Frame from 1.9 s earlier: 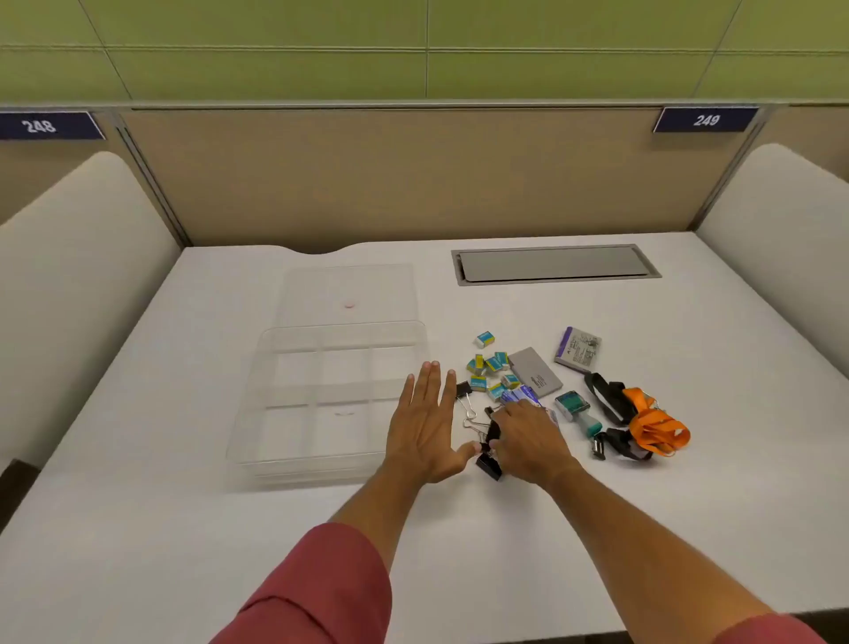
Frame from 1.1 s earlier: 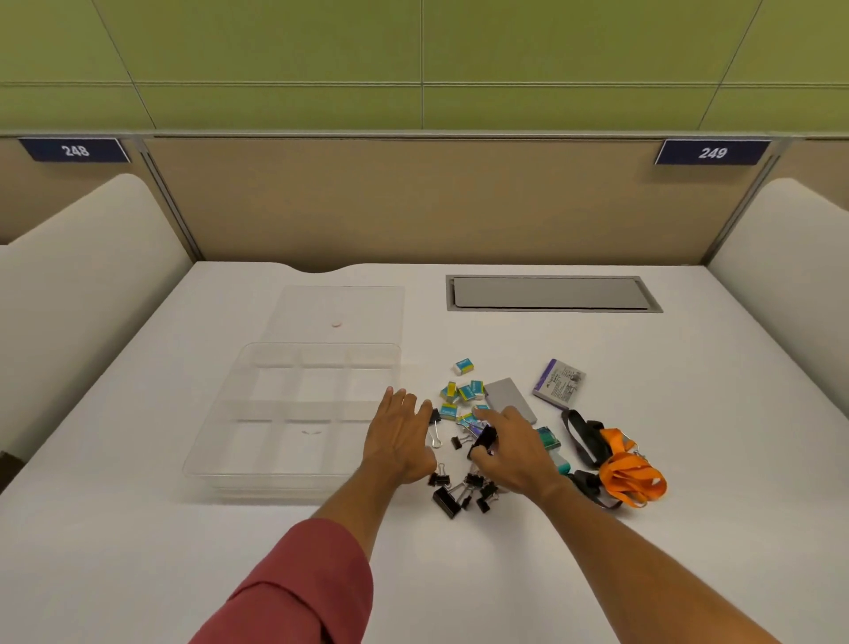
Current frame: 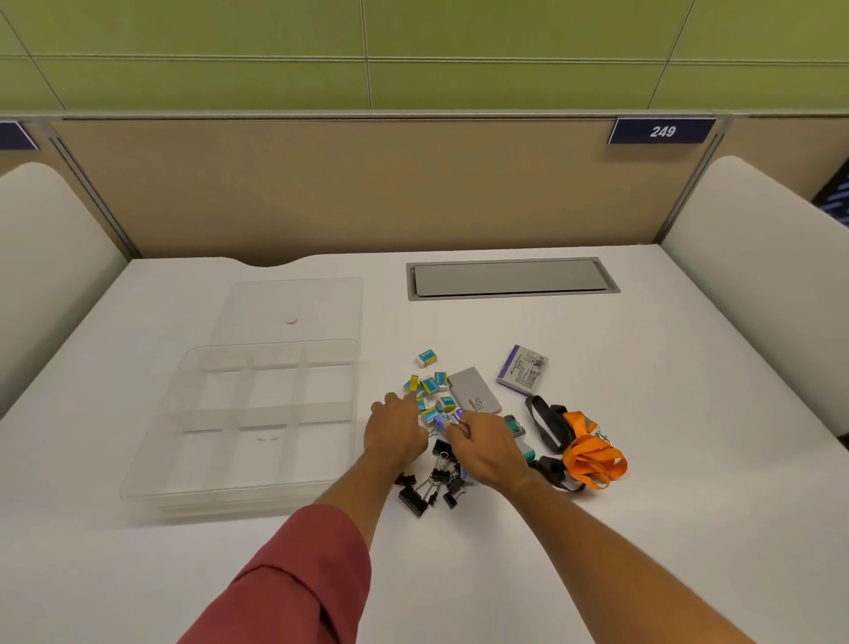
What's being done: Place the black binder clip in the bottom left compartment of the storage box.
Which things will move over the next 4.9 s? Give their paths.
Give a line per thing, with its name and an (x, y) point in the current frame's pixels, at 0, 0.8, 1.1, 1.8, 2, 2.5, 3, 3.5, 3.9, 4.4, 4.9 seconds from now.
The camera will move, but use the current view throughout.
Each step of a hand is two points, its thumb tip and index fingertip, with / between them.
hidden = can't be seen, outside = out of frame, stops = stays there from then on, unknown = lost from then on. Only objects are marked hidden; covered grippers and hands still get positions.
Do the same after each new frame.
bunch of black binder clips: (413, 499) (413, 499) (413, 489) (408, 490) (409, 484) (413, 471) (419, 474) (428, 496) (434, 491) (428, 477) (417, 462)
bunch of black binder clips: (447, 449) (449, 452) (446, 458) (446, 468) (445, 460) (473, 445) (472, 465) (465, 476) (475, 465) (474, 454) (468, 434)
left hand: (416, 425)/(408, 406) (401, 453)/(409, 444) (424, 496)/(406, 478) (412, 503)/(398, 477) (414, 491)/(394, 477) (414, 473)/(395, 477) (414, 480)/(409, 494) (433, 504)/(425, 486) (436, 498)/(429, 486) (419, 482)/(413, 486) (410, 463)/(404, 466)
right hand: (445, 422)/(452, 436) (467, 451)/(454, 430) (460, 460)/(434, 431) (464, 471)/(443, 449) (467, 465)/(453, 443) (465, 459)/(473, 439) (467, 474)/(463, 456) (462, 479)/(471, 466) (468, 477)/(481, 466) (471, 459)/(473, 450) (468, 435)/(470, 430)

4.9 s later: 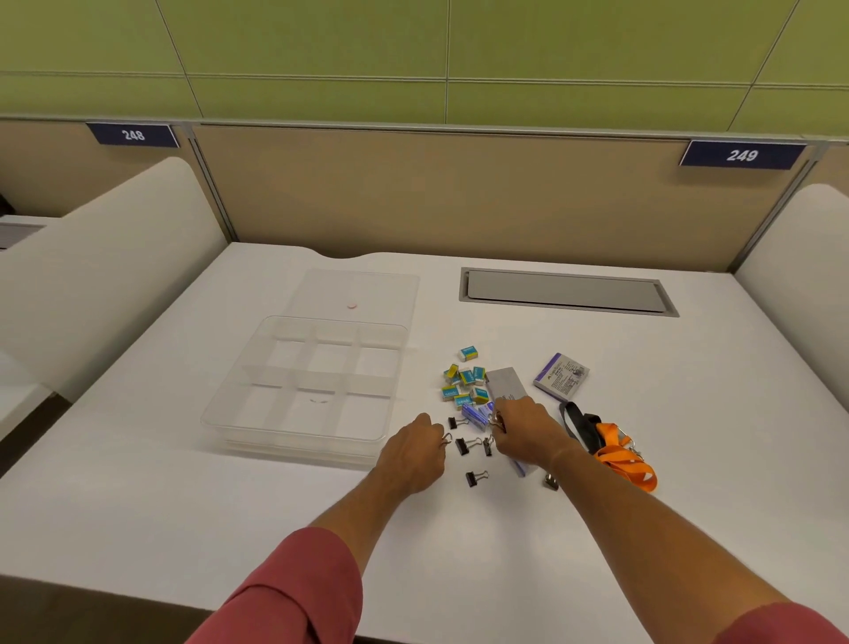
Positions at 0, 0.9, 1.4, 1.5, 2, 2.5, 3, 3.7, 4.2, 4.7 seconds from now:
bunch of black binder clips: (444, 440) (288, 383) (273, 399) (276, 404) (271, 413) (253, 407) stops
bunch of black binder clips: (496, 422) (354, 386) (333, 397) (332, 395) (318, 384) (266, 391) (247, 401) (248, 399) (267, 400) (267, 400)
left hand: (438, 439)/(433, 442) (275, 378)/(277, 385) (267, 386)/(267, 390) (272, 389)/(269, 393) (274, 410)/(272, 388) (244, 393)/(250, 356) (219, 381)/(224, 350) (217, 384)/(221, 356) (219, 386)/(218, 353) (260, 399)/(258, 348)
right hand: (495, 422)/(498, 419) (345, 385)/(347, 386) (317, 391)/(319, 394) (315, 388)/(317, 391) (301, 377)/(302, 380) (256, 381)/(256, 384) (232, 386)/(246, 392) (225, 404)/(245, 391) (234, 396)/(250, 365) (282, 414)/(311, 362)

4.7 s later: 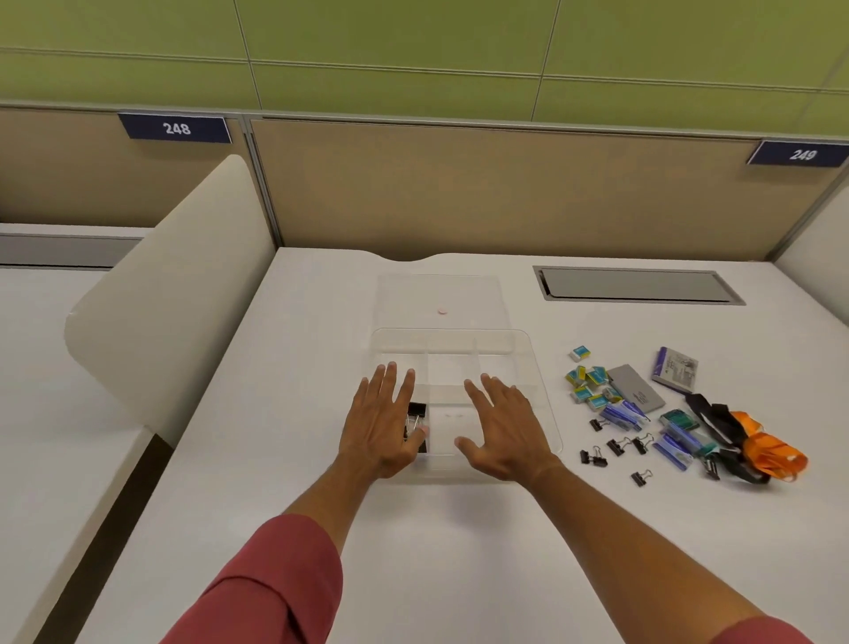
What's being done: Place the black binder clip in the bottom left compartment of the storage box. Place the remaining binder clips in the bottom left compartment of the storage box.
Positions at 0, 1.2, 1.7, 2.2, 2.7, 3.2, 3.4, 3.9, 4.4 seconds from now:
bunch of small black binder clips: (593, 458) (593, 458) (593, 458) (599, 468) (592, 473) (593, 473) (594, 472) (587, 468) (603, 430)
bunch of small black binder clips: (626, 449) (626, 449) (626, 449) (626, 449) (630, 478) (656, 472) (661, 466) (641, 445) (642, 440)
left hand: (428, 422)/(412, 367) (631, 480)/(610, 417) (590, 485)/(598, 430) (614, 480)/(593, 449) (597, 473)/(589, 468) (594, 472)/(593, 468) (611, 476)/(590, 460) (597, 468)/(583, 464) (616, 425)/(603, 436)
right hand: (459, 436)/(473, 377) (649, 484)/(659, 426) (663, 491)/(648, 448) (648, 492)/(634, 462) (638, 484)/(626, 465) (656, 475)/(650, 466) (674, 465)/(668, 472) (652, 446)/(651, 427) (654, 430)/(658, 439)

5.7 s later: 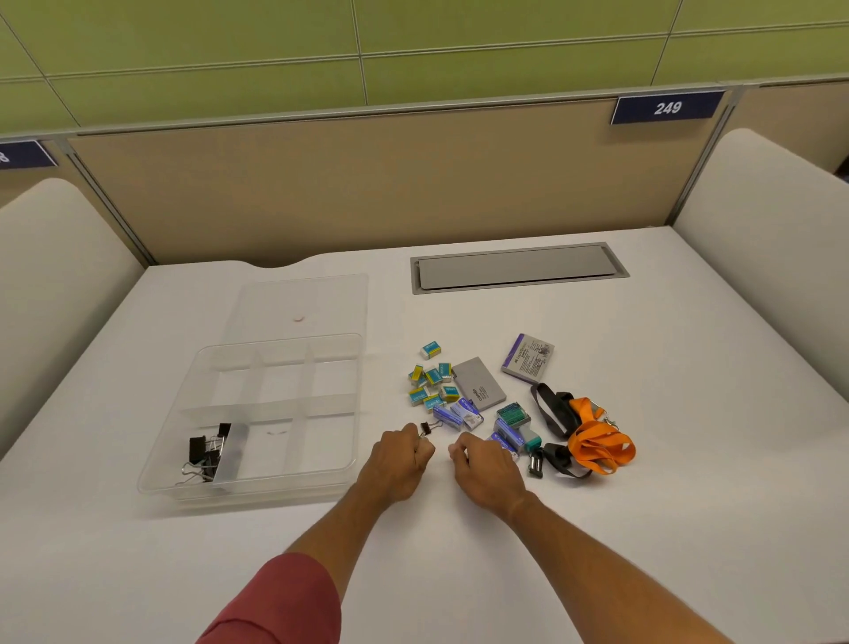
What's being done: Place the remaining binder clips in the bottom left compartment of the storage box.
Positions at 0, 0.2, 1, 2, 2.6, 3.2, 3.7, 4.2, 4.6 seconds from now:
bunch of small black binder clips: (423, 440) (423, 440) (396, 441) (384, 452) (345, 436) (259, 431) (192, 432) (213, 437) (196, 445)
bunch of small black binder clips: (462, 449) (462, 450) (423, 428) (426, 445) (398, 411) (298, 414) (233, 429) (213, 422) (206, 442)
left hand: (419, 443)/(412, 455) (421, 443)/(412, 459) (390, 416)/(403, 423) (377, 433)/(393, 438) (334, 421)/(350, 426) (237, 412)/(253, 420) (167, 431)/(180, 437) (177, 451)/(196, 428) (160, 456)/(167, 404)
right hand: (451, 443)/(456, 452) (458, 444)/(456, 449) (432, 444)/(423, 417) (417, 448)/(427, 446) (399, 397)/(397, 408) (298, 406)/(270, 399) (225, 424)/(212, 416) (207, 425)/(196, 422) (189, 450)/(186, 417)

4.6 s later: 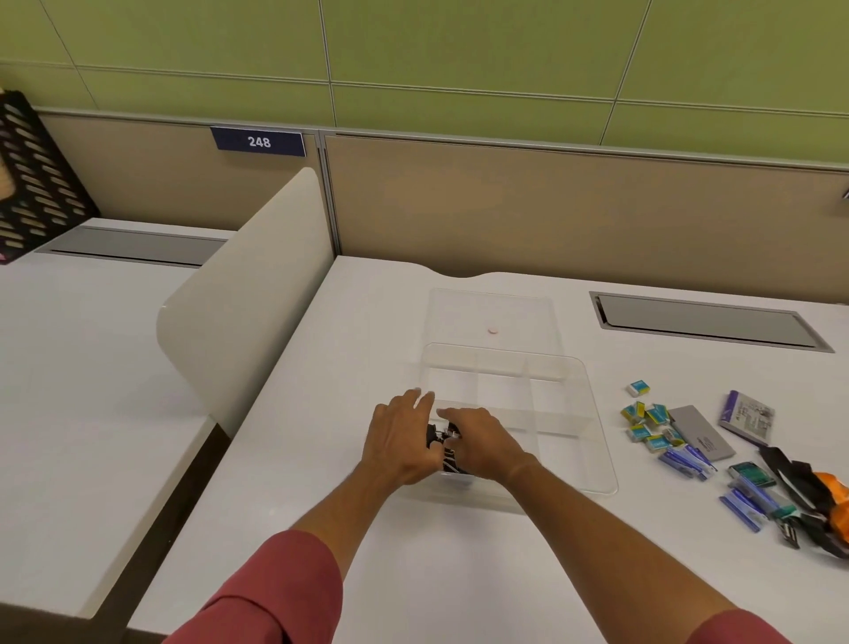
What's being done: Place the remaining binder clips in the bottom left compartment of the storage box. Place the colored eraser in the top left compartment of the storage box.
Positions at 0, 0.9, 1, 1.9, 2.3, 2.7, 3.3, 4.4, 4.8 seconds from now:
bunch of small black binder clips: (450, 436) (443, 449) stops
bunch of teal and yellow erasers: (659, 425) (659, 425) (659, 425) (659, 425) (659, 425) (673, 430) (681, 422) (680, 417) (687, 415)
left hand: (435, 442)/(429, 392) (516, 452)/(504, 387) (536, 453)/(526, 388) (668, 457)/(649, 396) (652, 445)/(635, 389) (654, 428)/(643, 388) (644, 414)/(633, 396) (642, 418)/(619, 401) (644, 416)/(620, 405)
right hand: (450, 441)/(440, 408) (535, 459)/(558, 404) (559, 459)/(583, 406) (685, 447)/(694, 415) (673, 444)/(672, 423) (676, 434)/(679, 431) (686, 421)/(682, 414) (673, 414)/(680, 413) (683, 399)/(696, 412)

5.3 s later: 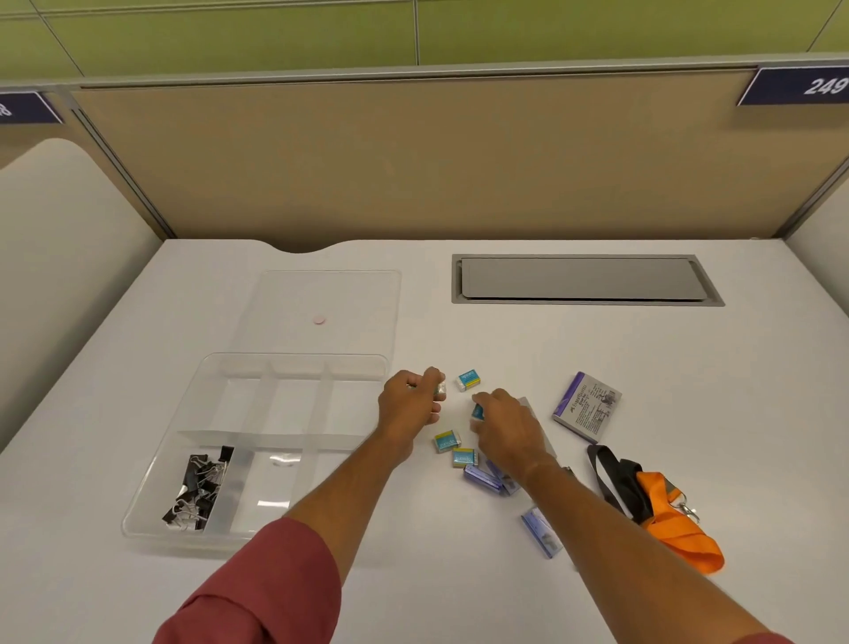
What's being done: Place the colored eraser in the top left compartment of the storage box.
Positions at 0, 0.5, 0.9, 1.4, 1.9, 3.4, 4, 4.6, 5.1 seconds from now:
bunch of teal and yellow erasers: (438, 390) (444, 418) (450, 437) (445, 416) (438, 411) (361, 451) (263, 455) (219, 400) (245, 393)
bunch of teal and yellow erasers: (479, 412) (497, 409) (497, 418) (475, 438) (464, 457) (458, 437) (371, 437) (314, 417) (287, 404)
left hand: (431, 372)/(435, 382) (439, 392)/(445, 398) (452, 453)/(445, 425) (452, 413)/(432, 412) (450, 406)/(427, 409) (368, 451)/(348, 456) (272, 453)/(252, 457) (223, 399)/(213, 399) (246, 395)/(246, 382)
right hand: (475, 419)/(476, 396) (478, 405)/(485, 404) (475, 416)/(481, 421) (451, 445)/(468, 445) (447, 470)/(469, 440) (451, 410)/(433, 430) (362, 413)/(352, 424) (316, 400)/(309, 409) (287, 390)/(287, 395)

